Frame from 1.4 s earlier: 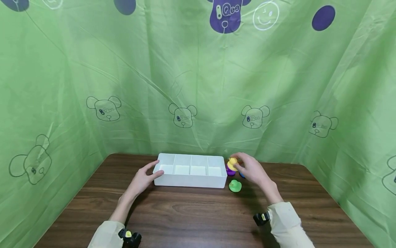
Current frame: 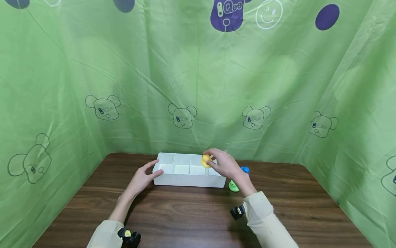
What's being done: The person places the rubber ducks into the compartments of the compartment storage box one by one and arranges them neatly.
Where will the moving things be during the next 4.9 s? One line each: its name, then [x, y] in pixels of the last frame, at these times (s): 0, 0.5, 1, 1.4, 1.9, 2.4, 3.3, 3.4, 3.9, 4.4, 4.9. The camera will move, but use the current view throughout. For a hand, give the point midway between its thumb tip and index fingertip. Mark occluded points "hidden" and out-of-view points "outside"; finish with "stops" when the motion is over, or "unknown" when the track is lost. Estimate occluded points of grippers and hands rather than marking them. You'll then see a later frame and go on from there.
yellow rubber duck: [206, 161] [197, 161] [189, 162] [183, 164] [176, 165] [169, 166] [165, 166] stops
right hand: [203, 160] [194, 160] [186, 160] [179, 162] [172, 163] [165, 164] [160, 164] [160, 165] [158, 167] [161, 168] [161, 169]

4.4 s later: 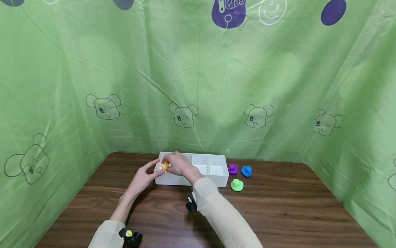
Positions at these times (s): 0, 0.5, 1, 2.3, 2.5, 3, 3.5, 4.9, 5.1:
right hand: [162, 168] [163, 169] [163, 168] [173, 160] [176, 160] [186, 161] [195, 164] [214, 172] [216, 173]

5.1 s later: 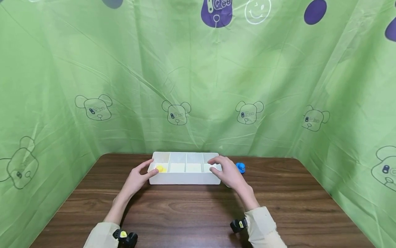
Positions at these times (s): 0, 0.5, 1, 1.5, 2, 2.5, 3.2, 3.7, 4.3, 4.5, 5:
right hand: [208, 167] [214, 168] [219, 167] [224, 169] [228, 172] [231, 175] [229, 176] stops

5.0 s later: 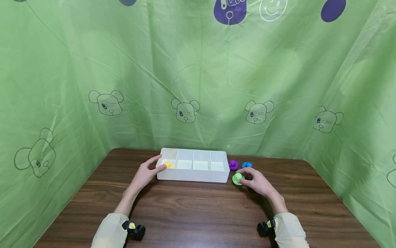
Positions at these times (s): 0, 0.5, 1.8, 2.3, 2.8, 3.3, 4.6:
green rubber duck: [238, 179] [238, 177] [235, 173] [235, 171] [228, 169] [217, 167] [195, 163]
right hand: [237, 177] [238, 176] [235, 172] [233, 170] [225, 168] [213, 166] [192, 162]

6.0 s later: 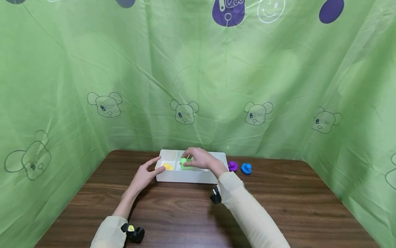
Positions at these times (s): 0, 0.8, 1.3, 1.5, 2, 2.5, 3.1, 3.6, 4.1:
right hand: [180, 163] [179, 166] [179, 167] [179, 166] [181, 164] [183, 162] [189, 160] [197, 160] [207, 161]

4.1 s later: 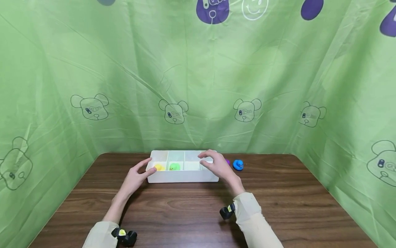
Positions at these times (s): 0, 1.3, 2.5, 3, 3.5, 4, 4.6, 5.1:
blue rubber duck: [238, 165] [238, 165] [238, 165] [238, 165] [238, 163] [236, 160] [230, 158] [225, 158]
right hand: [198, 160] [228, 161] [238, 163] [238, 164] [239, 160] [236, 158] [231, 156] [225, 156]

